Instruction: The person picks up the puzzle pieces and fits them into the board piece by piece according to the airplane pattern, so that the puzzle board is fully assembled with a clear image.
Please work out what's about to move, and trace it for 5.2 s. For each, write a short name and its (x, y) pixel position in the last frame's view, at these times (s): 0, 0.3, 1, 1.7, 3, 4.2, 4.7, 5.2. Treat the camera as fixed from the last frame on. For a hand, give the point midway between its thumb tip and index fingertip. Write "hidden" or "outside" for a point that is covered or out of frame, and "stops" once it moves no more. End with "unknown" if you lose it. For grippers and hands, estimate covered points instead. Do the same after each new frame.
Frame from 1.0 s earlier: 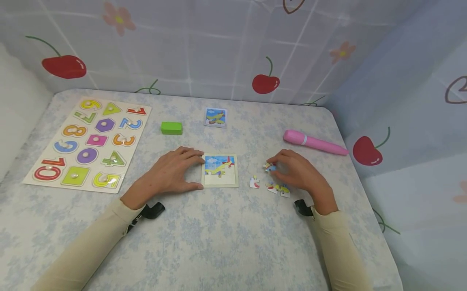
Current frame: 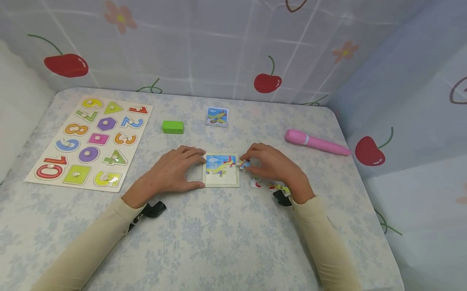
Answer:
blue sky puzzle piece: (244, 164) (234, 166) (230, 169) stops
white and red puzzle piece: (256, 183) (256, 183) (256, 183) (256, 183) (256, 183) (256, 181) (250, 177) (239, 175)
right hand: (246, 166) (239, 168) (233, 171) (232, 172) (256, 176) (257, 182) (251, 178) (240, 176)

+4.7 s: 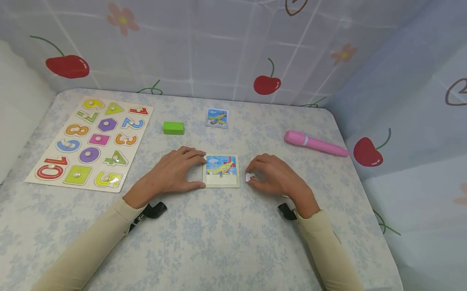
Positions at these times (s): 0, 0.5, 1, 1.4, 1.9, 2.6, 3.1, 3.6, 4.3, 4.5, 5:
white and red puzzle piece: (250, 177) (239, 175) (225, 177) (217, 177) (212, 179) stops
right hand: (251, 178) (240, 176) (225, 177) (218, 178) (212, 180) (213, 182) (216, 179) (233, 175) (257, 177) (262, 180) (273, 187)

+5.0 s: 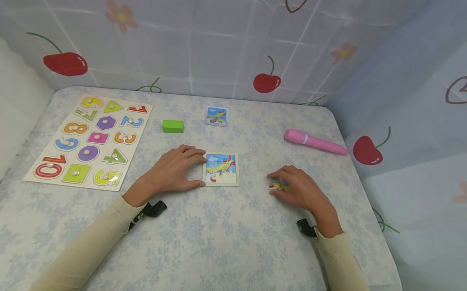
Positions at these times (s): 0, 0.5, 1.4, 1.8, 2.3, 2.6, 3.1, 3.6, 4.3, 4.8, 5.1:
yellow and red puzzle piece: (275, 186) (276, 187) (260, 179) (248, 175) (232, 175) (226, 175) (222, 176) stops
right hand: (272, 185) (275, 189) (262, 181) (249, 178) (234, 177) (227, 178) (223, 178) (223, 181) (237, 177) (258, 176) (268, 177)

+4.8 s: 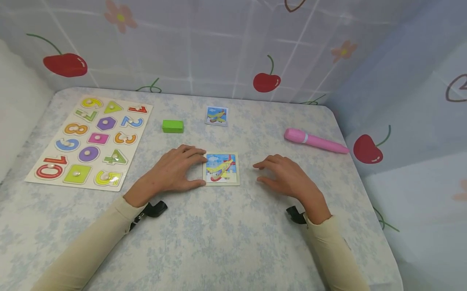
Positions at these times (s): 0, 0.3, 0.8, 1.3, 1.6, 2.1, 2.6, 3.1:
yellow and white puzzle piece: (286, 188) (286, 188) (286, 188) (286, 189) (286, 188) (277, 183) (262, 177) hidden
right hand: (259, 175) (268, 177) (281, 183) (287, 191) (287, 190) (277, 185) (262, 179) unknown

